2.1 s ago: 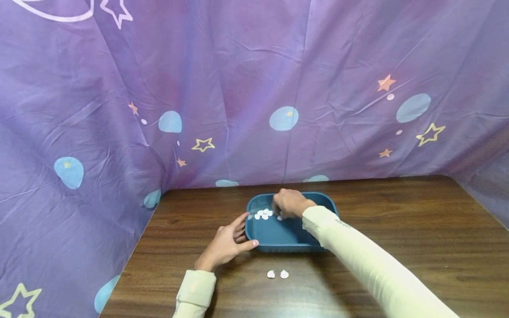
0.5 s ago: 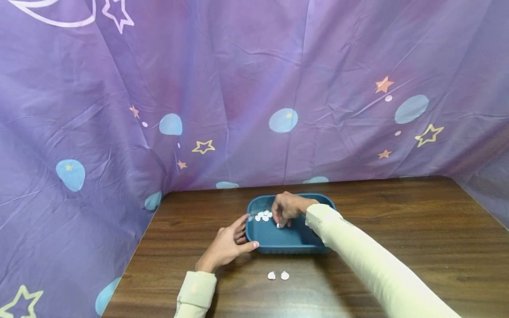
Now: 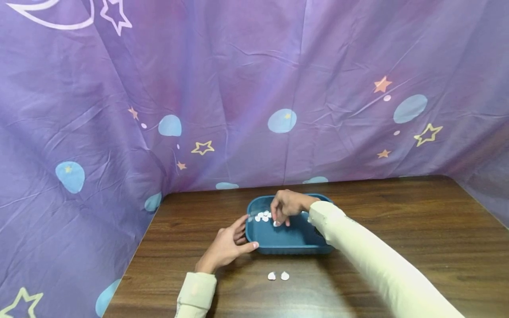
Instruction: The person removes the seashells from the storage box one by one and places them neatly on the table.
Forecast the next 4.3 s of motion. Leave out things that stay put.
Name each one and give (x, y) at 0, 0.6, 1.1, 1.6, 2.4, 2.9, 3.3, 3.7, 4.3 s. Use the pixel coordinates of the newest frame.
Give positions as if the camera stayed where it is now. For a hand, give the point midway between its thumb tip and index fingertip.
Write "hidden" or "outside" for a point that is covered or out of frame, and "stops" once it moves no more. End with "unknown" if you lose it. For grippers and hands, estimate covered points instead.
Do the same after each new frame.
small white seashell: (276, 223) (276, 221) (282, 219) (291, 222) (294, 236) (298, 248) (300, 256) (302, 263) (303, 279)
right hand: (283, 223) (283, 221) (289, 218) (298, 222) (301, 234) (305, 245) (306, 255) (308, 261) (310, 277)

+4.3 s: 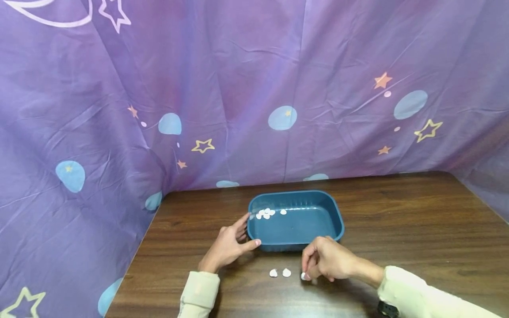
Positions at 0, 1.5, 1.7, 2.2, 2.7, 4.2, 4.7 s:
right hand: (312, 273) (305, 268) (304, 266) (305, 266) (304, 267) (301, 267) (299, 264)

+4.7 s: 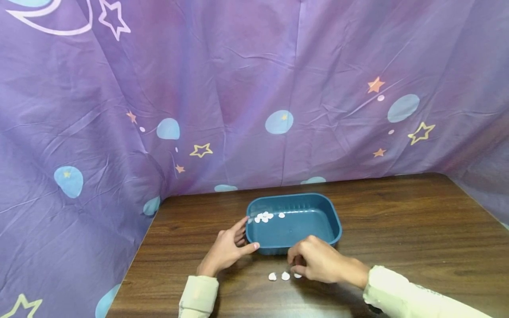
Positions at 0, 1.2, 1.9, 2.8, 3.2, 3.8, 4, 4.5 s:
right hand: (297, 267) (294, 241) (293, 233) (289, 218) (287, 216) (285, 213) stops

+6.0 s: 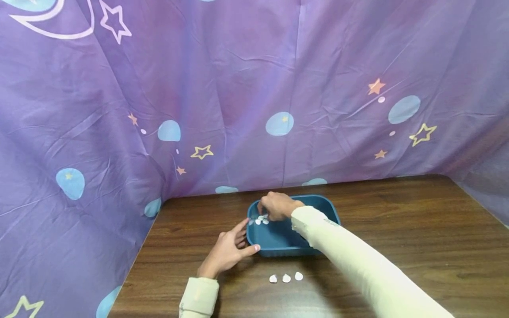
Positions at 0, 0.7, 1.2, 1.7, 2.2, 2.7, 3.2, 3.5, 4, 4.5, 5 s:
small bluish-white seashell: hidden hidden hidden hidden hidden hidden (266, 216) (269, 218) (271, 227) (274, 234) (281, 238)
right hand: (273, 214) (275, 216) (277, 218) (276, 219) (275, 216) (272, 215) (275, 216) (278, 217) (279, 227) (283, 234) (288, 236)

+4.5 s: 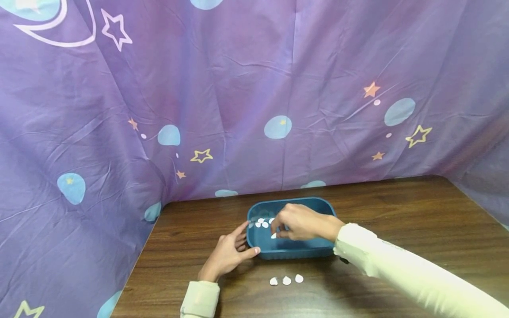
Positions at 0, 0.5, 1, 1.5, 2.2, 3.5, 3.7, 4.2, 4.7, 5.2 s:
small bluish-white seashell: (274, 236) (280, 239) (283, 243) (288, 240) (297, 251) (307, 264) (309, 268) (312, 277) stops
right hand: (282, 236) (288, 238) (289, 241) (296, 243) (306, 252) (311, 262) (313, 267) (317, 276) stops

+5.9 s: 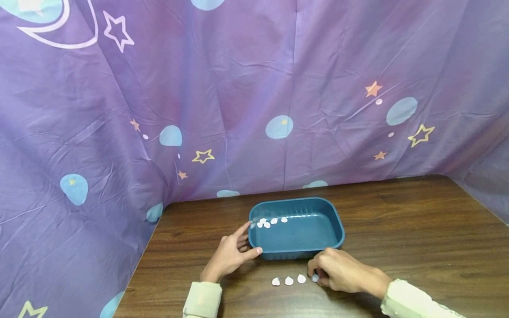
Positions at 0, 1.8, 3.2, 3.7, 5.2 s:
right hand: (321, 276) (316, 271) (300, 247) (302, 236) (300, 217)

